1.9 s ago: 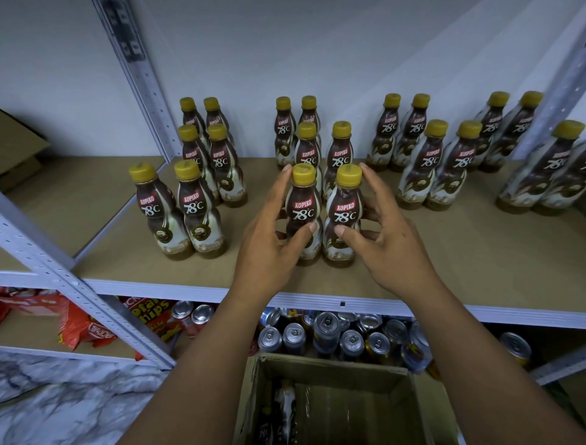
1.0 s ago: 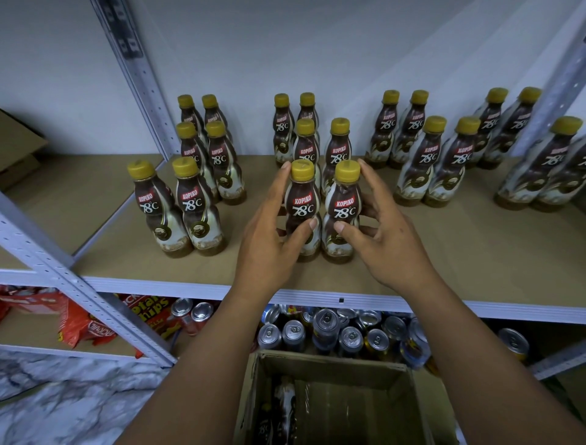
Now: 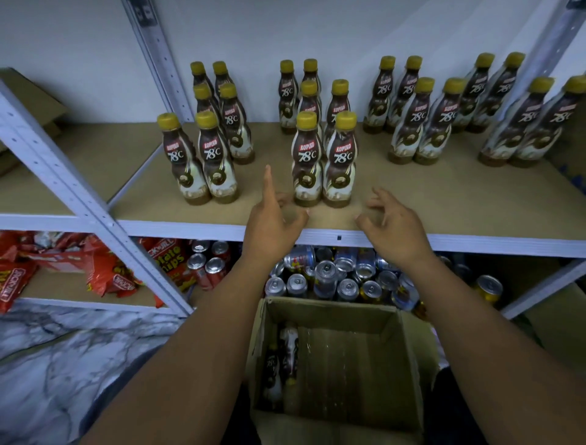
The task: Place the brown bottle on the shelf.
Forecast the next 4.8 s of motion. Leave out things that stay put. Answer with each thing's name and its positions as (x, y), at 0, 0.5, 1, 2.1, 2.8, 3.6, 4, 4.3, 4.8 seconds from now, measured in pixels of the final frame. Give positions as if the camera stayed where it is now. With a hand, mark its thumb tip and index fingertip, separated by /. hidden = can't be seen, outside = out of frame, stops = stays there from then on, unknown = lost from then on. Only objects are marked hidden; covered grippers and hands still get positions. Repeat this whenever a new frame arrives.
brown Kopiko bottle with yellow cap: (272, 376) (272, 376) (272, 376) (272, 376) (272, 376) (290, 373) (306, 369) (315, 369) (315, 371)
brown Kopiko bottle with yellow cap: (289, 352) (289, 352) (289, 352) (317, 355) (323, 347) (323, 350) (323, 350) (327, 350) (328, 353)
left hand: (308, 212)/(265, 166) (291, 290)/(279, 257) (272, 346)/(259, 318) (264, 344)/(257, 319) (264, 344)/(257, 319) (264, 345)/(257, 321) (266, 345)/(257, 320) (275, 335)/(263, 313) (313, 350)/(307, 334)
right hand: (356, 215)/(374, 186) (351, 304)/(359, 276) (315, 361)/(317, 341) (316, 372)/(324, 346) (305, 358)/(309, 339) (294, 382)/(300, 357) (311, 378)/(314, 360) (331, 366)/(331, 356) (334, 370)/(338, 361)

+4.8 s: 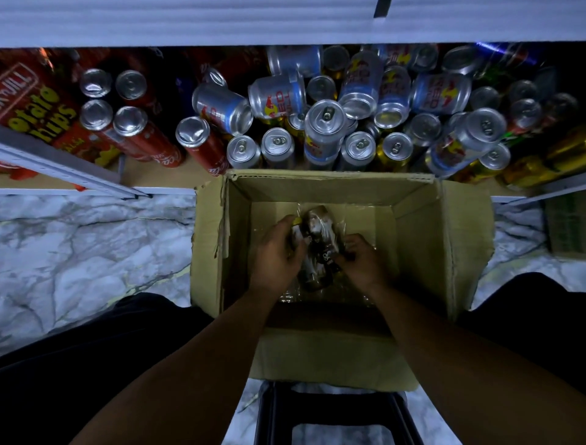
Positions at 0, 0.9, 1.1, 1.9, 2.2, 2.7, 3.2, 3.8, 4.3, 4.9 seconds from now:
brown Kopiko bottle with yellow cap: (309, 257) (293, 244) (284, 238) (277, 274) hidden hidden hidden hidden hidden hidden
brown Kopiko bottle with yellow cap: (324, 234) (346, 236) (354, 248) (583, 311) hidden hidden hidden hidden hidden hidden
left hand: (305, 238)/(296, 217) (305, 252)/(285, 220) (296, 251)/(263, 199) unknown
right hand: (332, 252)/(337, 241) (347, 236)/(364, 208) (348, 243)/(365, 216) unknown

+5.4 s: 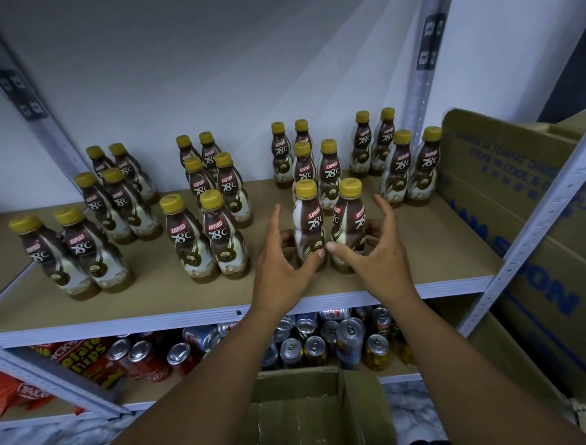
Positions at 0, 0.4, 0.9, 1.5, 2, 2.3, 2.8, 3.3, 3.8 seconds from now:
right hand: (329, 245)/(374, 195) (330, 241)/(376, 194) (334, 242)/(372, 199) (341, 244)/(367, 202) stops

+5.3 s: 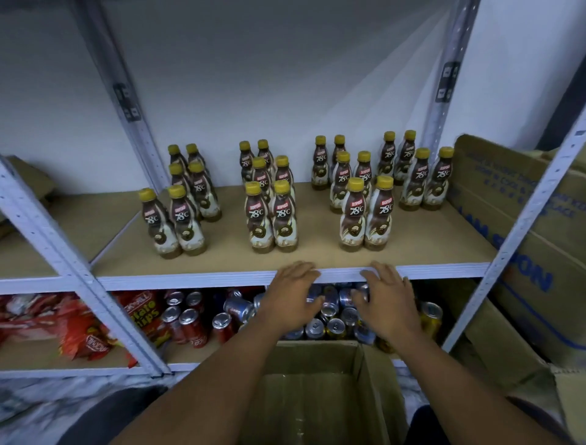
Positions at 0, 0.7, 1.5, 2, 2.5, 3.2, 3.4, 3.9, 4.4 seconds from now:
brown Kopiko bottle with yellow cap: (159, 225) (159, 225) (156, 223) (155, 223) (133, 226) stops
brown Kopiko bottle with yellow cap: (187, 221) (187, 221) (184, 220) (182, 220) (160, 223) stops
left hand: (322, 294)/(318, 266) (141, 226)/(142, 205) (158, 224)/(139, 184) (156, 225)/(134, 184) (135, 228)/(108, 187) (127, 230)/(102, 189) (128, 230)/(103, 189) stops
right hand: (353, 291)/(361, 272) (176, 218)/(184, 201) (173, 218)/(170, 182) (171, 218)/(168, 182) (149, 221)/(145, 186) stops

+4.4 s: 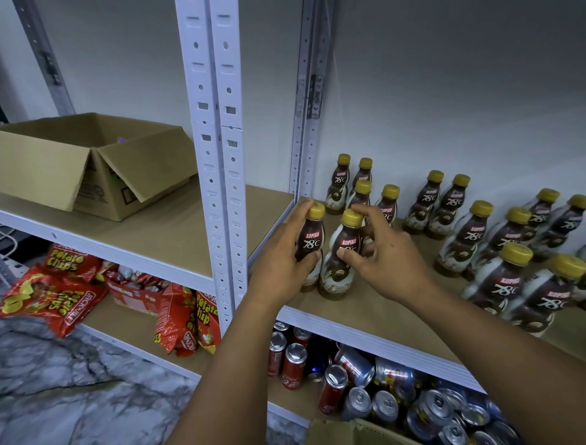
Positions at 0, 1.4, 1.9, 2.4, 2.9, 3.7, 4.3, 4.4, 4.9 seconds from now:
brown Kopiko bottle with yellow cap: (309, 246) (310, 245) (310, 245) (310, 245) (311, 244) (313, 244) (326, 237) stops
left hand: (316, 253)/(307, 198) (313, 254)/(303, 198) (317, 249)/(306, 198) (319, 249)/(307, 198) (318, 249)/(307, 198) (317, 251)/(306, 197) (349, 176)/(354, 142) (361, 175)/(369, 147) (365, 202)/(376, 181)
right hand: (340, 251)/(351, 207) (336, 255)/(355, 203) (337, 256)/(354, 205) (337, 254)/(354, 206) (337, 255)/(354, 205) (338, 256)/(358, 205) (397, 170)/(407, 151) (395, 176)/(404, 160) (388, 206)/(389, 187)

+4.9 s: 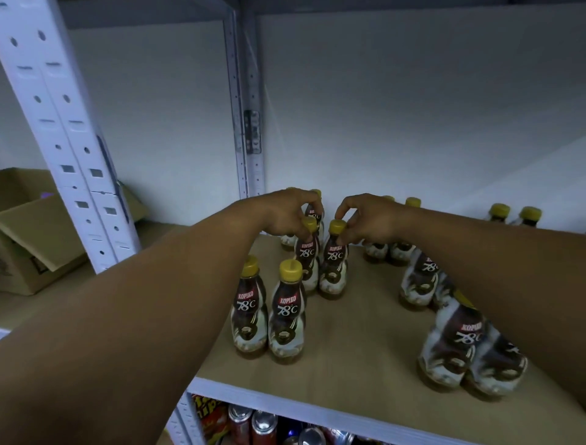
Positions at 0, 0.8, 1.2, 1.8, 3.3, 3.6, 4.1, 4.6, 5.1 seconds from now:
brown Kopiko bottle with yellow cap: (455, 341) (455, 341) (455, 341) (455, 341) (455, 341) (455, 341) (481, 352) (468, 350) (427, 349)
brown Kopiko bottle with yellow cap: (499, 362) (499, 362) (499, 362) (499, 362) (499, 362) (499, 362) (550, 367) (541, 368) (494, 365)
brown Kopiko bottle with yellow cap: (308, 254) (281, 250) (278, 251) (278, 252) (281, 247) stops
brown Kopiko bottle with yellow cap: (334, 259) (309, 255) (306, 255) (306, 254) (327, 264) stops
left hand: (311, 243)/(321, 218) (285, 239)/(290, 219) (282, 243)/(286, 219) (283, 242)/(285, 220) (357, 211)/(349, 192) (473, 286)/(461, 254) (484, 336)/(483, 285) (466, 330)/(472, 279) (427, 329)/(436, 280)
right hand: (336, 245)/(335, 223) (310, 241)/(310, 221) (304, 245)/(307, 221) (305, 243)/(306, 221) (403, 215)/(404, 201) (508, 280)/(495, 250) (524, 343)/(513, 288) (505, 339)/(503, 285) (469, 337)/(467, 286)

